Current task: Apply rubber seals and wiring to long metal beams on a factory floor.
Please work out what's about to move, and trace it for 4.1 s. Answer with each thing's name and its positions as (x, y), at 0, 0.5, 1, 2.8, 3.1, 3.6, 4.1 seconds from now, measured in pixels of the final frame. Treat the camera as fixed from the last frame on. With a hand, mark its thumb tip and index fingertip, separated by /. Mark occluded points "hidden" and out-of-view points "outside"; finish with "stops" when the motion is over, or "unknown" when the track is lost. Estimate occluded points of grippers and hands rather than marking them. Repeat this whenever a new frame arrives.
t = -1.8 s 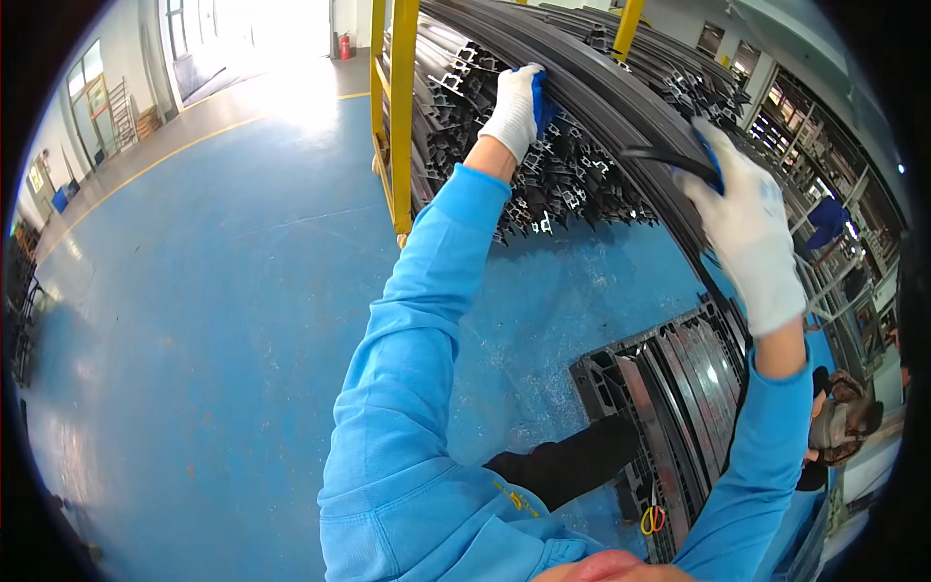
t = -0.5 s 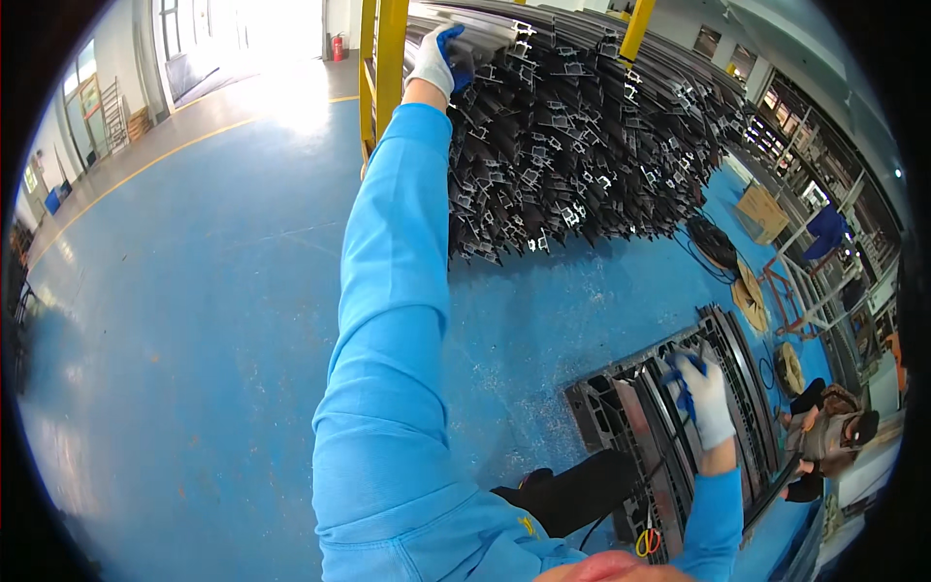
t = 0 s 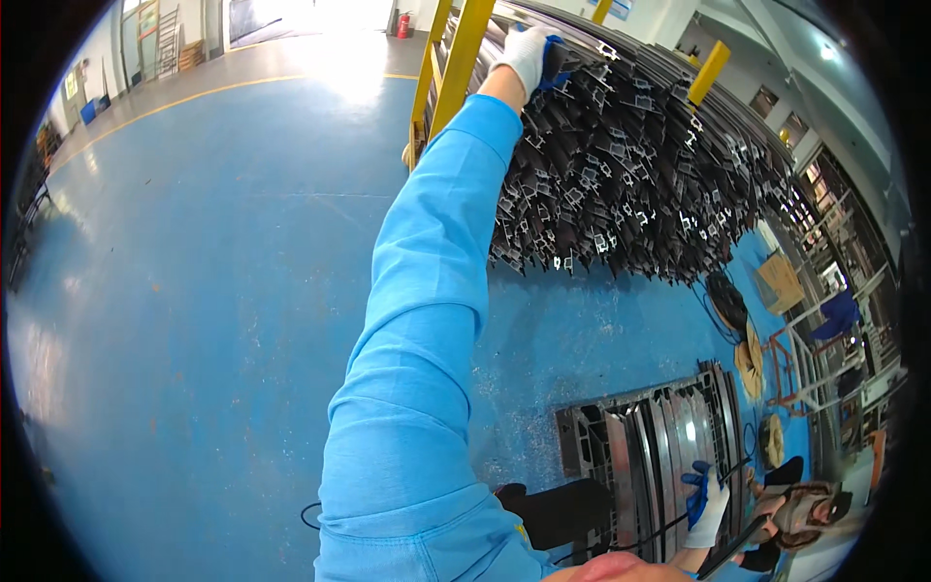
long dark metal beam: (550, 32) (566, 44) (560, 45) hidden hidden hidden hidden
long dark metal beam: hidden hidden hidden (658, 530) (658, 530) (631, 544) (639, 543)
black rubber seal strip: (681, 517) (673, 519) (650, 561) outside outside outside outside
left hand: (547, 33)/(546, 34) (561, 57)/(554, 65) (545, 41)/(535, 56) (713, 299)/(724, 290) (656, 485)/(655, 475) (608, 512)/(622, 510) (615, 517)/(622, 519)
right hand: (714, 468)/(700, 463) (699, 478)/(685, 475) (684, 521)/(673, 517) outside outside outside outside

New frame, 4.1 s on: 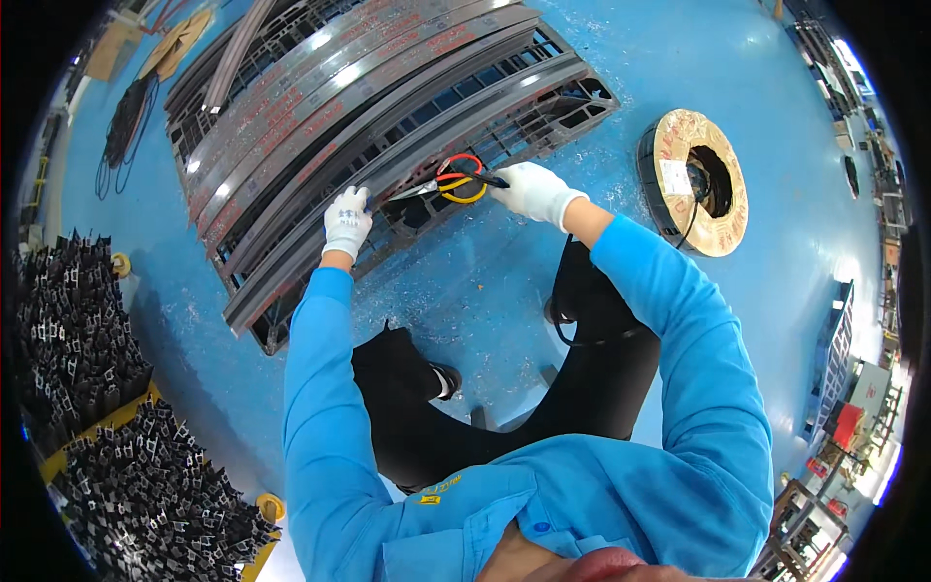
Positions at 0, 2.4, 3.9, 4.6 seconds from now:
long dark metal beam: (386, 164) (330, 285) (349, 306) (355, 305)
black rubber seal strip: (492, 180) (700, 109) (519, 354) (507, 322)
left hand: (364, 210)/(362, 195) (405, 292)/(430, 279) (388, 296)/(389, 279) (389, 294)/(392, 280)
right hand: (494, 189)/(506, 187) (523, 29)/outside (510, 329)/(497, 341) (515, 338)/(512, 316)

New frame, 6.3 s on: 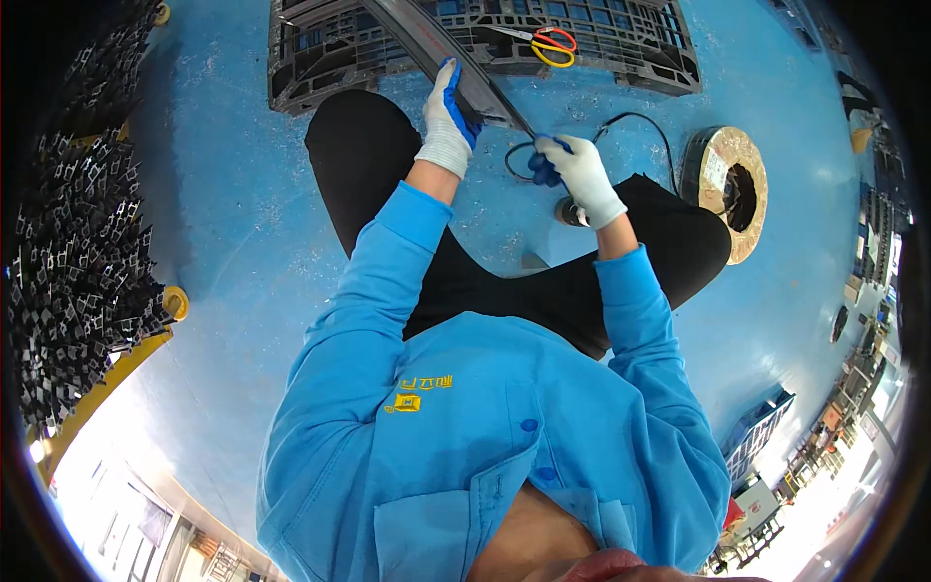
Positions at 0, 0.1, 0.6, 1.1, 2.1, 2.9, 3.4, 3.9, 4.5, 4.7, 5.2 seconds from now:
long dark metal beam: (426, 41) (430, 38) (426, 36) (425, 32) (430, 27) (420, 35) (411, 32) (413, 30) (400, 14) (393, 5) (402, 5)
black rubber seal strip: (535, 140) (536, 135) (536, 136) (542, 151) (542, 128) (517, 110) (505, 106) (514, 114) (510, 103) (512, 104) (517, 110)
left hand: (450, 65)/(456, 61) (452, 63)/(459, 60) (449, 60)/(457, 59) (446, 56)/(458, 55) (454, 63)/(478, 59) (466, 73)/(473, 80) (459, 72)/(466, 79) (461, 69)/(471, 76) (459, 69)/(476, 73) stops
right hand: (545, 150)/(536, 160) (541, 142)/(535, 151) (538, 150)/(533, 153) (553, 170)/(545, 177) (539, 144)/(540, 139) (529, 147)/(523, 110) (519, 141)/(510, 107) (527, 144)/(514, 109) (531, 137)/(517, 103) (529, 136)/(515, 102) (538, 144)/(523, 110)

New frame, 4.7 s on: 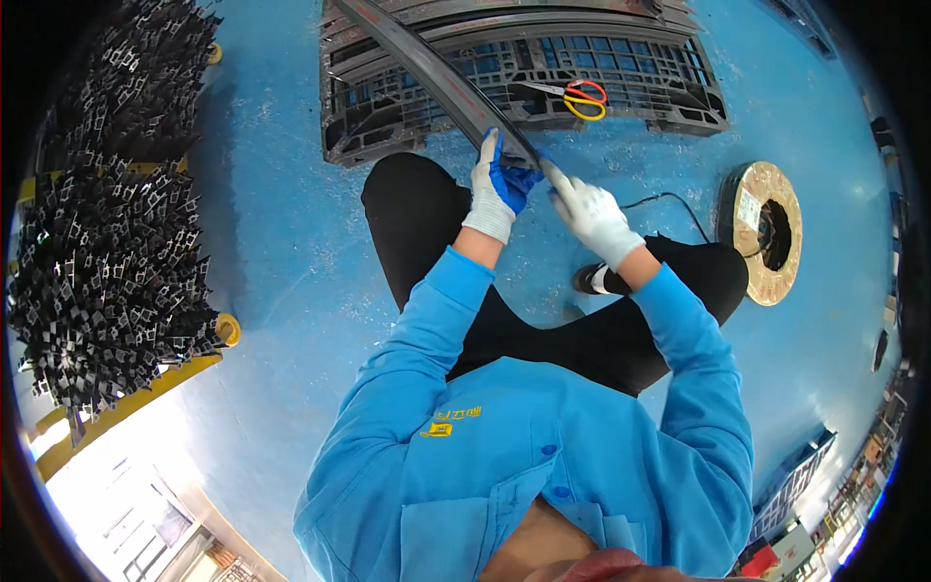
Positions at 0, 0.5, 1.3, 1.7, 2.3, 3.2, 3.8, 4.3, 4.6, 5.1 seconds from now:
long dark metal beam: (428, 70) (435, 70) (439, 77) (440, 79) (437, 84) (434, 92) (429, 77) (442, 92) (453, 108) (465, 120)
black rubber seal strip: (543, 163) (548, 169) (578, 186) (563, 184) (560, 187) (547, 180) (545, 176) (543, 178) (573, 198) (570, 188)
left hand: (495, 133)/(512, 134) (496, 128)/(514, 130) (479, 125)/(505, 125) (479, 125)/(505, 124) (477, 124)/(494, 121) (477, 130)/(500, 128) (465, 131)/(495, 122) (463, 126)/(486, 118) (463, 126)/(490, 119) (470, 124)/(506, 121)
right hand: (560, 193)/(545, 161) (569, 200)/(553, 168) (596, 209)/(593, 209) (577, 204)/(573, 203) (566, 204)/(571, 204) (556, 163)/(566, 151) (569, 121)/(538, 111) (597, 203)/(581, 178) (728, 400)/(713, 399) (635, 345)/(619, 336)

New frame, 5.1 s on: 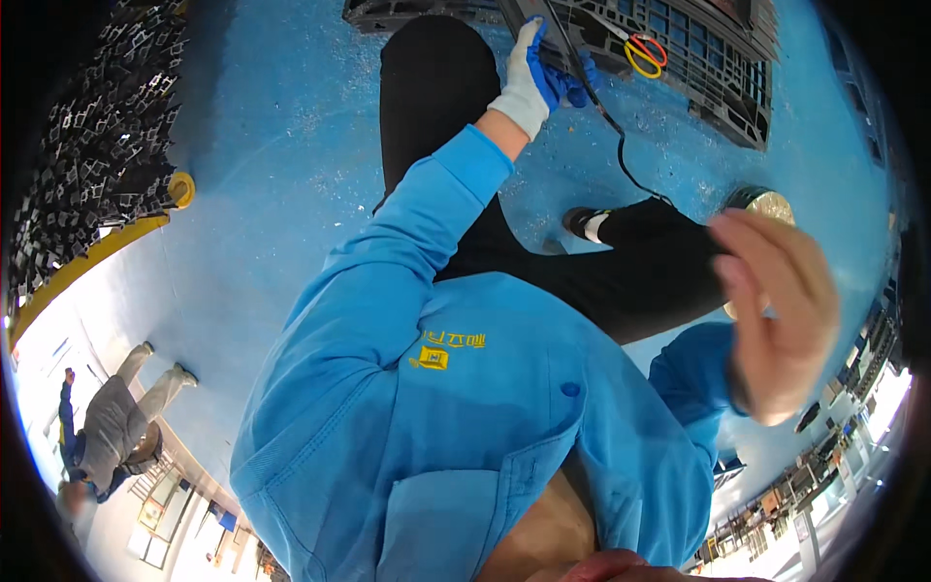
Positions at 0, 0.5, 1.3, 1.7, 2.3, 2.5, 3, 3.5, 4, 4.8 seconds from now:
long dark metal beam: (531, 17) (529, 13) outside outside outside outside outside outside outside outside
black rubber seal strip: (614, 127) (614, 126) (593, 119) (592, 114) (580, 108) (579, 110) (579, 108) (572, 105) (585, 112) (596, 107)
left hand: (536, 22)/(573, 36) (530, 24)/(568, 39) (528, 24)/(554, 32) (521, 27)/(546, 31) (521, 23)/(552, 24) (518, 27)/(551, 29) (511, 29)/(546, 29) (513, 33)/(544, 34) (526, 35)/(556, 43) (542, 30)/(571, 44)
right hand: (702, 310)/(689, 293) (599, 351)/(583, 336) (592, 88)/(569, 96) (648, 92)/(641, 88) (588, 56)/(565, 60) (579, 61)/(568, 70) (574, 43)/(569, 34) (558, 11)/(548, 6) (612, 27)/(592, 24) (603, 120)/(602, 129)

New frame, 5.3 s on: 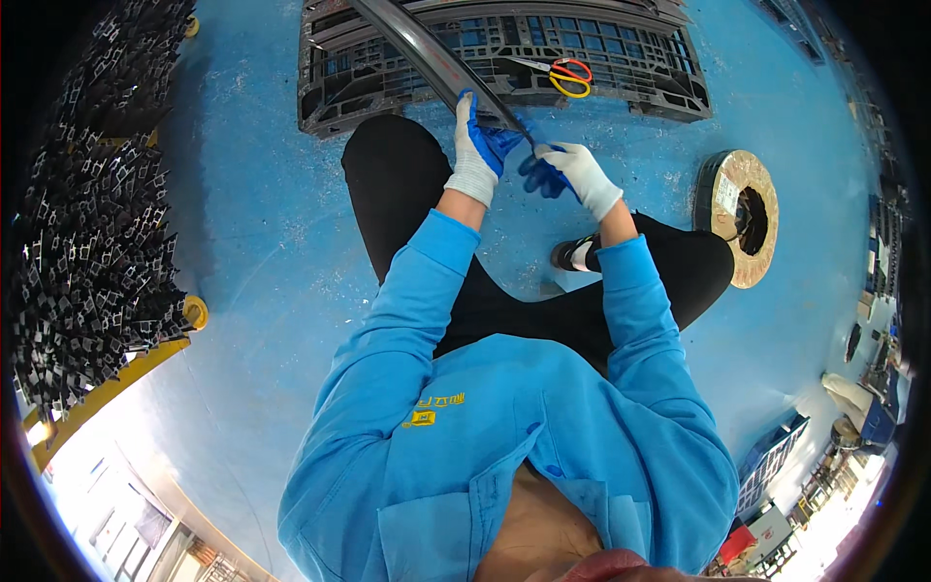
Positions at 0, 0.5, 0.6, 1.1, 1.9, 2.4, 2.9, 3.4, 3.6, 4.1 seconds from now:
long dark metal beam: (422, 51) (427, 47) (429, 47) (424, 45) (427, 50) (413, 33) stops
black rubber seal strip: (532, 145) (541, 141) (551, 146) (538, 136) (536, 131) (527, 120) (527, 129) (534, 144) (528, 124) (525, 126)
right hand: (536, 150)/(533, 157) (551, 154)/(548, 161) (558, 159)/(555, 163) (542, 148)/(544, 153) (534, 134)/(529, 149) (524, 132)/(521, 144) (529, 136)/(525, 146) (537, 152)/(533, 159) (530, 134)/(525, 140) (527, 134)/(524, 141)

